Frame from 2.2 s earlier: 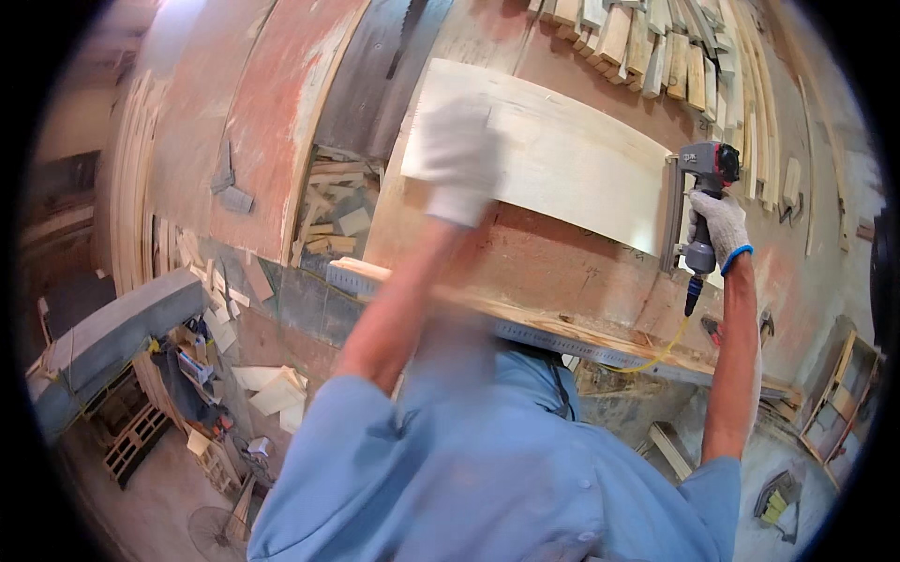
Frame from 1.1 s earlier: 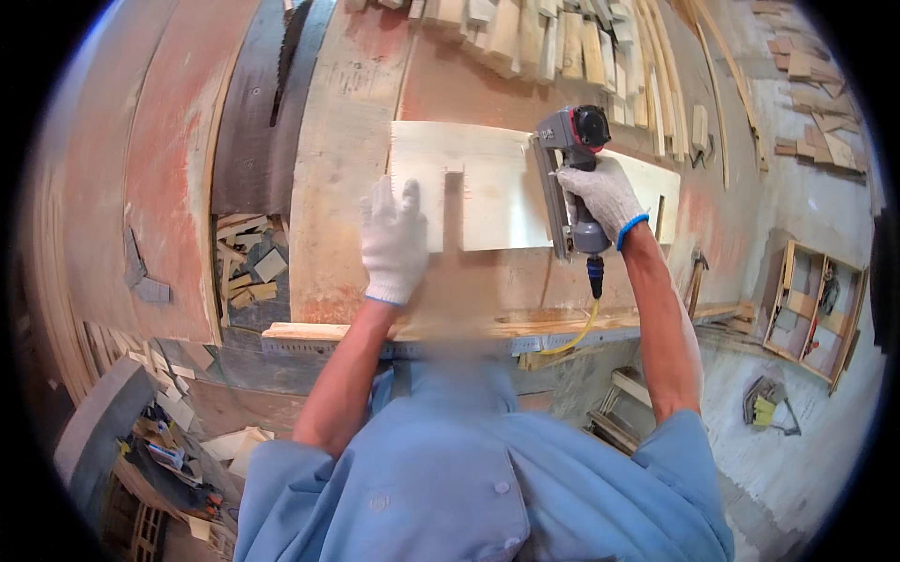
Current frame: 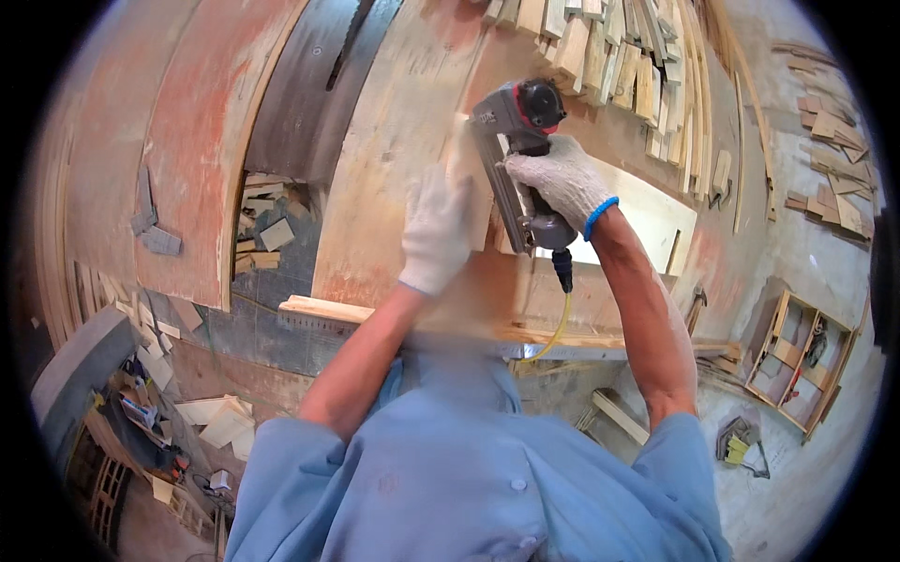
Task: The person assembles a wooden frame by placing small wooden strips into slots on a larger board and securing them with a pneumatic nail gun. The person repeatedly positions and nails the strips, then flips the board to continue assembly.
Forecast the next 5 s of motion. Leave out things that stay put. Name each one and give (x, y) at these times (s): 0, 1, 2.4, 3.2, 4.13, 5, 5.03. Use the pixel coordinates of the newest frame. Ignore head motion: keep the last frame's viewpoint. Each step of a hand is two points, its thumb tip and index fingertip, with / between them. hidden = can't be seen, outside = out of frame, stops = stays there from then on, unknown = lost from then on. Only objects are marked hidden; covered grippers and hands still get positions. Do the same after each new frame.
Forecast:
gray pneumatic nail gun: (520, 157) (544, 185) (575, 185) (546, 259) (580, 257) (629, 286) (632, 288)
left hand: (460, 210)/(467, 173) (433, 185)/(423, 151) (424, 186)/(422, 156) (434, 192)/(438, 162) (456, 206)/(465, 183) (443, 201)/(451, 177) (443, 201)/(450, 178)
right hand: (510, 160)/(519, 172) (533, 200)/(534, 208) (562, 193)/(563, 204) (537, 271)/(545, 274) (571, 263)/(572, 266) (619, 296)/(618, 299) (623, 296)/(621, 300)

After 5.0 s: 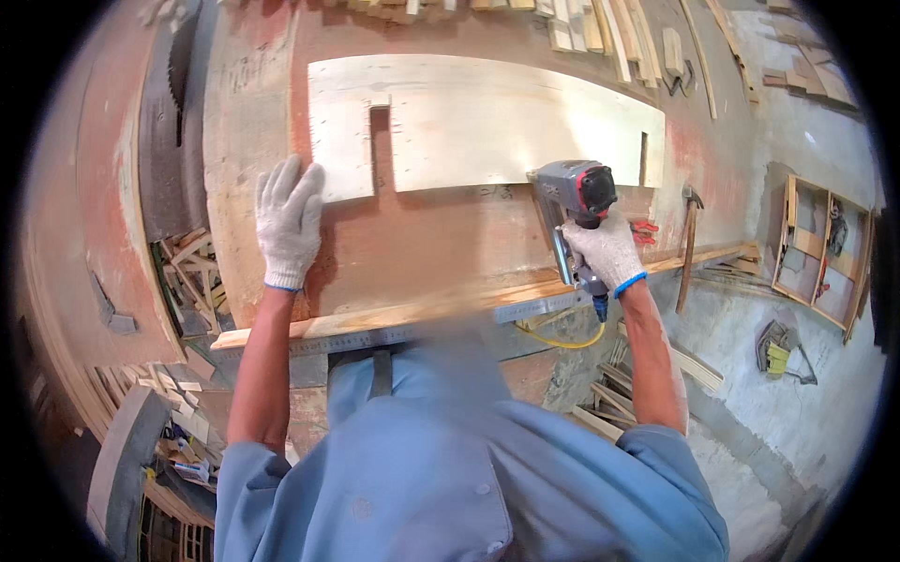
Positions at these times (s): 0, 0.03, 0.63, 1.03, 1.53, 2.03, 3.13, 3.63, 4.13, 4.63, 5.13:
gray pneumatic nail gun: (577, 214) (582, 215) (650, 221) (644, 218) (675, 199) (672, 219) stops
pale slotted plywood board: (492, 124) (492, 124) (492, 124) (492, 124) (516, 116) (493, 111) (366, 221) (258, 480) (260, 503) (260, 503) hidden
left hand: (314, 195)/(313, 168) (314, 195)/(313, 169) (302, 193)/(303, 168) (300, 195)/(300, 170) (300, 191)/(287, 162) (314, 170)/(308, 178) (251, 405)/(256, 390) (339, 533)/(340, 531) (431, 377)/(432, 371) (320, 399)/(332, 388) (360, 342)/(362, 329)
right hand: (565, 229)/(570, 232) (571, 228)/(575, 232) (641, 221)/(639, 227) (634, 220)/(631, 228) (666, 212)/(675, 207) (637, 156)/(647, 154) (640, 121)/(628, 114) (330, 459)/(329, 450) (431, 282)/(446, 291) (467, 264)/(473, 272) (437, 332)/(441, 322)

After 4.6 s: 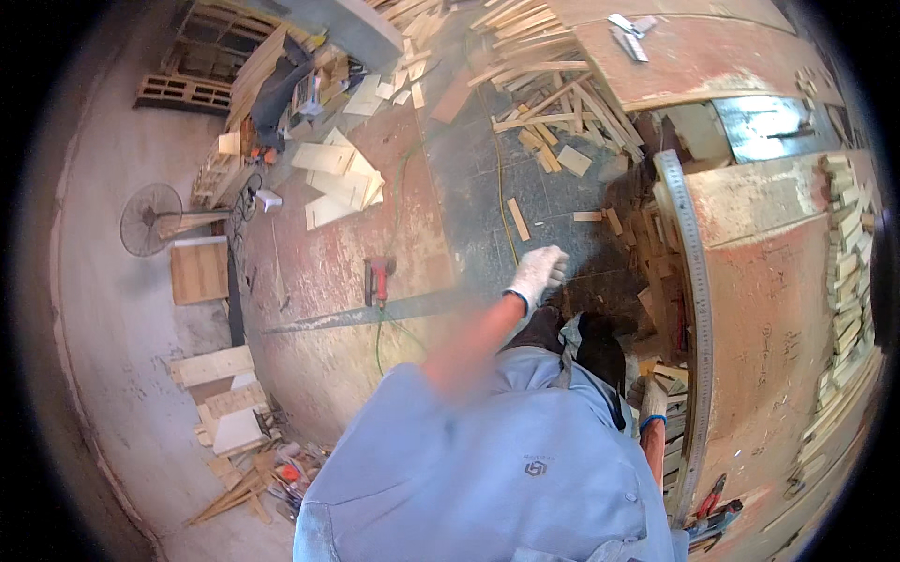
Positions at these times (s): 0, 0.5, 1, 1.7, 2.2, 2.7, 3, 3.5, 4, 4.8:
stained layered plywood board with slots: hidden hidden (586, 473) (586, 473) (589, 461) (599, 455) (601, 459) (615, 446) (617, 445) (587, 553)
left hand: (560, 250)/(566, 263) (686, 295)/(684, 295) (719, 424)/(718, 417) (751, 405)/(767, 399) (732, 430)/(748, 419) (731, 425)/(746, 412) (730, 425)/(745, 411) (729, 426)/(744, 411) (729, 431)/(742, 415) (723, 450)/(713, 437)
right hand: (649, 375)/(642, 382) (647, 361)/(640, 363) (584, 428)/(576, 424) (559, 415)/(554, 409) (575, 430)/(565, 423) (596, 423)/(584, 417) (591, 437)/(579, 430) (607, 416)/(609, 413) (613, 420)/(611, 410) (564, 545)/(570, 537)

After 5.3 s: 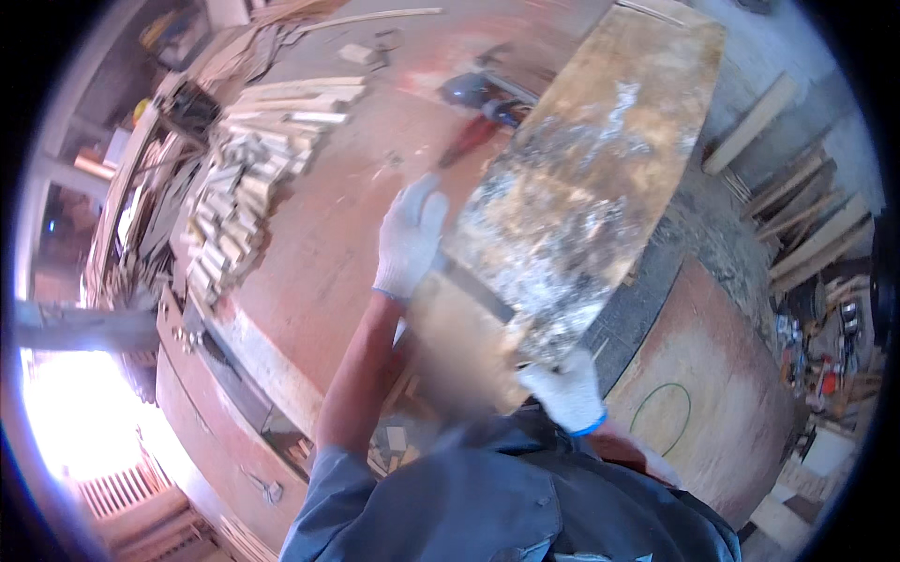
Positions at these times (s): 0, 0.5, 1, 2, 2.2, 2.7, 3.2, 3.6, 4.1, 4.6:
stained layered plywood board with slots: (584, 190) (375, 255) (364, 195) (320, 191) (318, 194) (314, 194) (298, 202) (312, 196) (205, 209) (312, 236)
wooden-handled claw hammer: (517, 70) (517, 70) (517, 70) (455, 46) (395, 73) (396, 84) (370, 114) (362, 109) (450, 99) (458, 128)
left hand: (422, 204)/(411, 187) (356, 321)/(359, 315) (322, 306)/(317, 291) (313, 251)/(297, 216) (312, 253)/(296, 218) (309, 250)/(294, 219) (285, 254)/(278, 233) (290, 258)/(281, 264) (192, 261)/(193, 272) (291, 333)/(304, 335)
right hand: (515, 362)/(511, 346) (367, 436)/(381, 426) (341, 343)/(344, 333) (469, 78)/(475, 85) (422, 93)/(431, 96) (418, 105)/(432, 107) (393, 128)/(410, 124) (378, 129)/(395, 134) (459, 128)/(468, 130) (468, 155)/(474, 159)

